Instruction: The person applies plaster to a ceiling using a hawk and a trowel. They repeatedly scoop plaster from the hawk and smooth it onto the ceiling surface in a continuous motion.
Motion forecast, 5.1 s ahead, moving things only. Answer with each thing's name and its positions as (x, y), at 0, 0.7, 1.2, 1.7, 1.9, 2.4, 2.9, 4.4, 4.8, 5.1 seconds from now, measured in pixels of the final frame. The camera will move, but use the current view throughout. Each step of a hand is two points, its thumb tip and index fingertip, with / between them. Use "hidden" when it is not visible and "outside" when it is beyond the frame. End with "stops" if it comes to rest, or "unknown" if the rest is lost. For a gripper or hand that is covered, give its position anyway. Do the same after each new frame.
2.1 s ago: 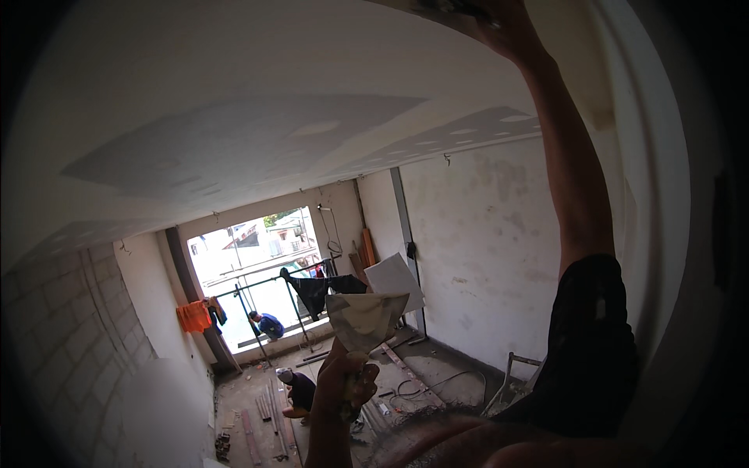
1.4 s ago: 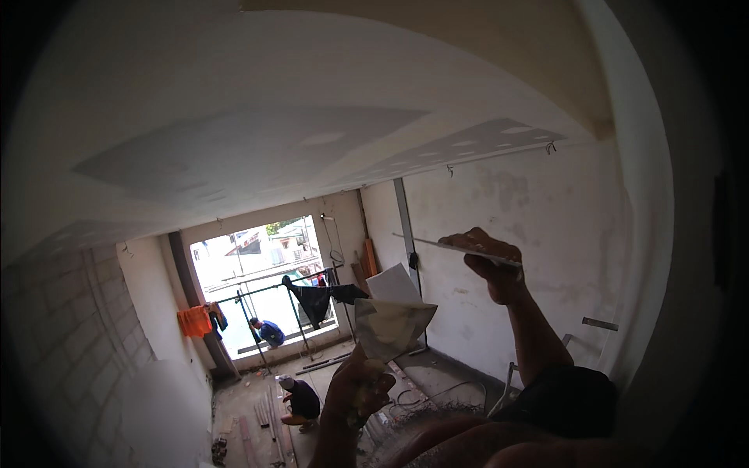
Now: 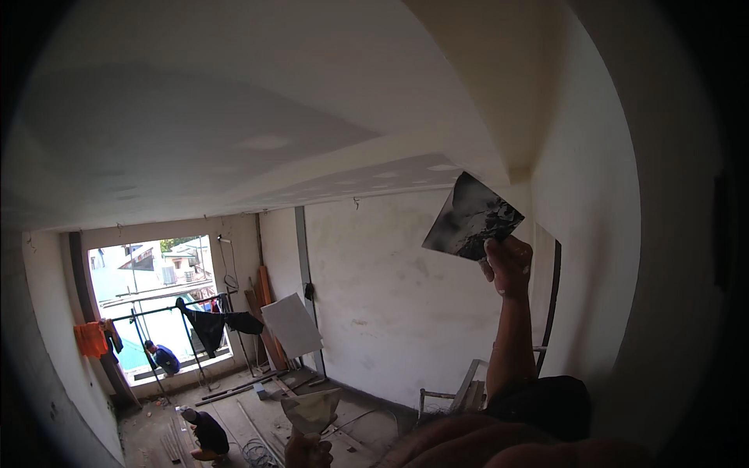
wide putty knife with handle: (310, 414) (363, 373) (370, 369) (370, 368) (369, 369) (366, 370) (325, 395) (379, 438) (344, 428) (339, 434)
dark rectangular steel scraper blade: (470, 218) (528, 150) outside hidden hidden hidden (505, 161) outside (437, 450) (424, 445)
left hand: (317, 430)/(307, 401) (358, 398)/(362, 368) (361, 393)/(366, 375) (359, 385)/(366, 396) (359, 387)/(366, 397) (357, 387)/(365, 395) (342, 416)/(332, 400) (388, 449)/(375, 442) (366, 442)/(351, 432) (362, 448)/(347, 437)
right hand: (485, 246)/(485, 258) (544, 166)/(554, 132) outside outside outside outside (518, 186)/(523, 168) outside (438, 447)/(439, 445) (427, 443)/(426, 440)

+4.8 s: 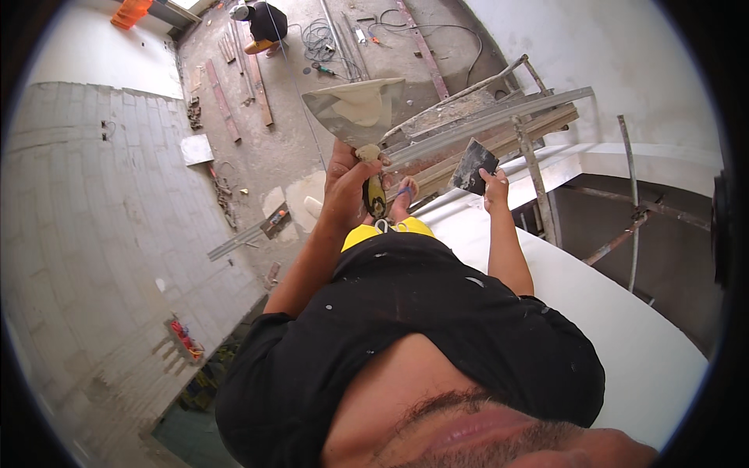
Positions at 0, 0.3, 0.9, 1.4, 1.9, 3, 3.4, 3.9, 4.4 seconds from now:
wide putty knife with handle: (358, 115) (345, 122) (320, 139) (311, 143) (320, 148) (288, 132) (366, 101) (354, 138) (335, 134)
dark rectangular steel scraper blade: (475, 167) (468, 158) (455, 121) (425, 117) (364, 156) (591, 396) hidden hidden hidden
left hand: (376, 165)/(367, 125) (364, 168)/(357, 130) (342, 180)/(331, 148) (332, 182)/(322, 155) (325, 182)/(320, 158) (305, 183)/(303, 164) (365, 163)/(372, 137) (361, 200)/(360, 151) (348, 194)/(348, 147)
right hand: (479, 167)/(483, 163) (472, 159)/(475, 151) (463, 126)/(467, 116) (445, 126)/(443, 114) (409, 157)/(390, 163) (556, 420)/(584, 410) unknown

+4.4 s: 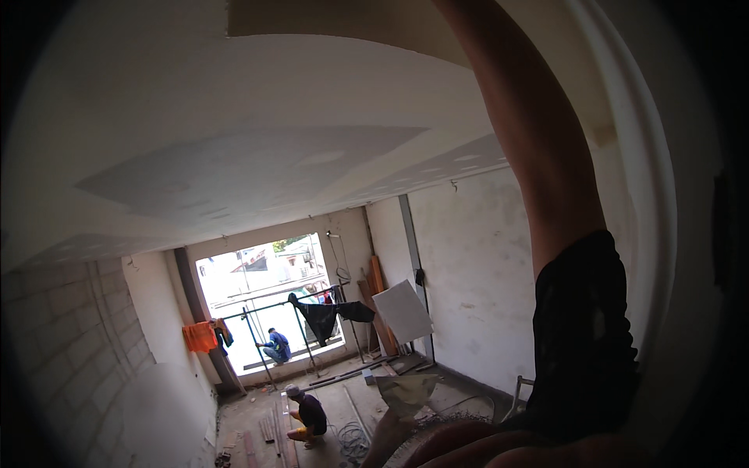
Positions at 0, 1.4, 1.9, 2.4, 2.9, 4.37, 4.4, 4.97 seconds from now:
wide putty knife with handle: (406, 394) (403, 405) (403, 405) (403, 406) (405, 406) (393, 405) (393, 405) (355, 392)
dark rectangular steel scraper blade: hidden hidden hidden hidden hidden (409, 380) (409, 376) (393, 360)
left hand: (417, 425)/(412, 404) (411, 433)/(408, 414) (410, 433)/(407, 414) (408, 430)/(405, 412) (406, 430)/(402, 413) (388, 433)/(387, 405) (388, 433)/(386, 405) (373, 411)/(362, 395)
right hand: outside outside outside outside outside (399, 372)/(396, 372) (403, 369)/(400, 368) (414, 355)/(403, 352)

